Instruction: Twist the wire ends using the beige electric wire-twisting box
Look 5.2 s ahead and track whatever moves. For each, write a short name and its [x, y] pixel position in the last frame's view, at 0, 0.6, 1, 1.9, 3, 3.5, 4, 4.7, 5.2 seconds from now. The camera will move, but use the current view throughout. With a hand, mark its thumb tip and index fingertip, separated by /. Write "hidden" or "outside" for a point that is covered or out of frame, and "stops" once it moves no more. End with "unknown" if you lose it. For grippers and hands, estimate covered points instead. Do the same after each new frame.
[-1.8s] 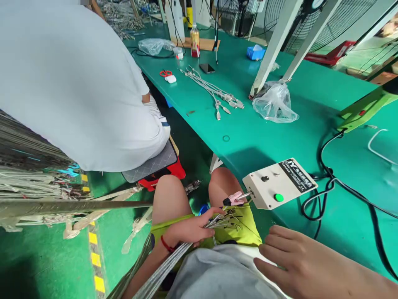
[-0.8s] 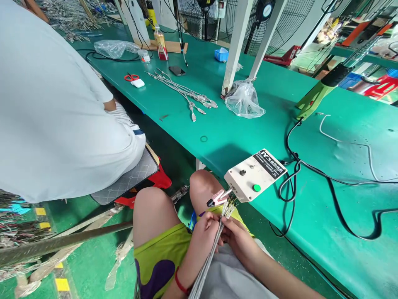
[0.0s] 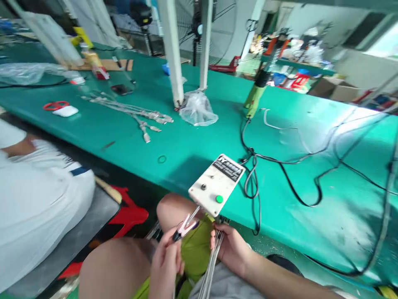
bundle of grey cables: [213, 259] [210, 272] [208, 285] [209, 280] stops
grey cable with exposed colored wire ends: [175, 243] [164, 255] [150, 272] [186, 278] hidden hidden [178, 266] [167, 275] [162, 262]

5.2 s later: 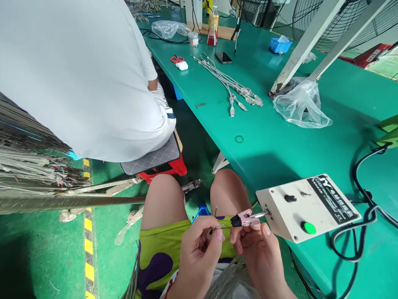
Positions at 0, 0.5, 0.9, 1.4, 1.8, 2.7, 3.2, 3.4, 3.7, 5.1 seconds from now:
right hand: [261, 218]/[236, 232] [254, 220]/[243, 213] [253, 217]/[239, 209] [253, 218]/[239, 208] [253, 224]/[233, 231] unknown

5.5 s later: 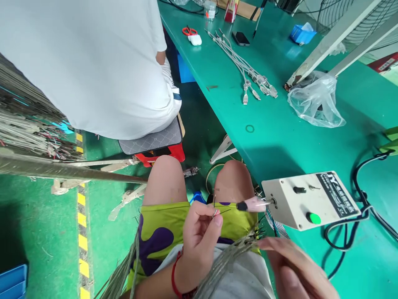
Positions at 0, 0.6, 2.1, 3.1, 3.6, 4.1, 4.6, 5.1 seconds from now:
grey cable with exposed colored wire ends: [215, 214] [235, 242] [222, 206] [225, 210] [225, 210] [217, 217] [243, 248] [244, 247]
left hand: [215, 216]/[215, 220] [234, 244]/[240, 241] [227, 205]/[224, 212] [229, 208]/[225, 217] [228, 208]/[224, 215] [219, 218]/[218, 224] [241, 260]/[253, 254] [244, 268]/[255, 267]

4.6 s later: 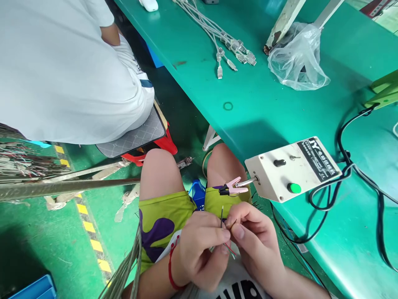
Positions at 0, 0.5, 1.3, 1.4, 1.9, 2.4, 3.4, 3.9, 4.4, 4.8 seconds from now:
grey cable with exposed colored wire ends: [224, 232] [226, 231] [222, 222] [219, 220] [201, 203] [201, 197] [208, 198] [206, 200] [194, 206] [218, 230]
left hand: [224, 242]/[231, 237] [225, 251]/[236, 248] [219, 223]/[225, 223] [218, 220]/[222, 221] [206, 199]/[208, 205] [206, 195]/[207, 200] [214, 195]/[212, 203] [213, 193]/[210, 202] [198, 203]/[200, 207] [221, 229]/[224, 226]
right hand: [229, 224]/[228, 229] [225, 222]/[227, 235] [227, 220]/[226, 224] [234, 217]/[231, 220] [229, 197]/[218, 207] [245, 186]/[230, 178] [242, 189]/[219, 191] unknown

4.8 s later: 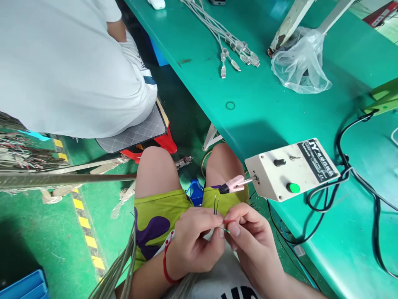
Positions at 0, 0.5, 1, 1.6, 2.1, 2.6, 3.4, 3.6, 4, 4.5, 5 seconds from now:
grey cable with exposed colored wire ends: [217, 227] [213, 218] [200, 199] [206, 195] [207, 198] [195, 202] [218, 215] [219, 214] [220, 214] [215, 213] [203, 198]
left hand: [220, 226]/[222, 222] [215, 216]/[219, 213] [205, 200]/[208, 197] [212, 195]/[214, 194] [212, 197]/[214, 197] [202, 201]/[203, 201] [216, 222]/[223, 219] [214, 226]/[225, 221] [216, 223]/[223, 216] [212, 214]/[217, 209] [206, 198]/[209, 195]
right hand: [228, 221]/[226, 224] [232, 202]/[227, 212] [244, 181]/[226, 174] [244, 181]/[229, 172] unknown

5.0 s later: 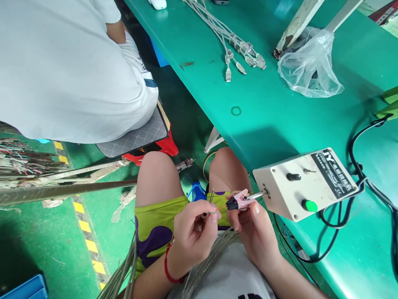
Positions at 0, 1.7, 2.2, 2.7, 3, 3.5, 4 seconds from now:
grey cable with exposed colored wire ends: [208, 214] [212, 212] [211, 212] [211, 228] [231, 251] [232, 250] [226, 247]
left hand: [212, 213]/[216, 211] [217, 211]/[220, 211] [216, 213]/[219, 214] [212, 229]/[217, 227] [226, 250]/[240, 255] [228, 262]/[243, 259] [224, 246]/[232, 252]

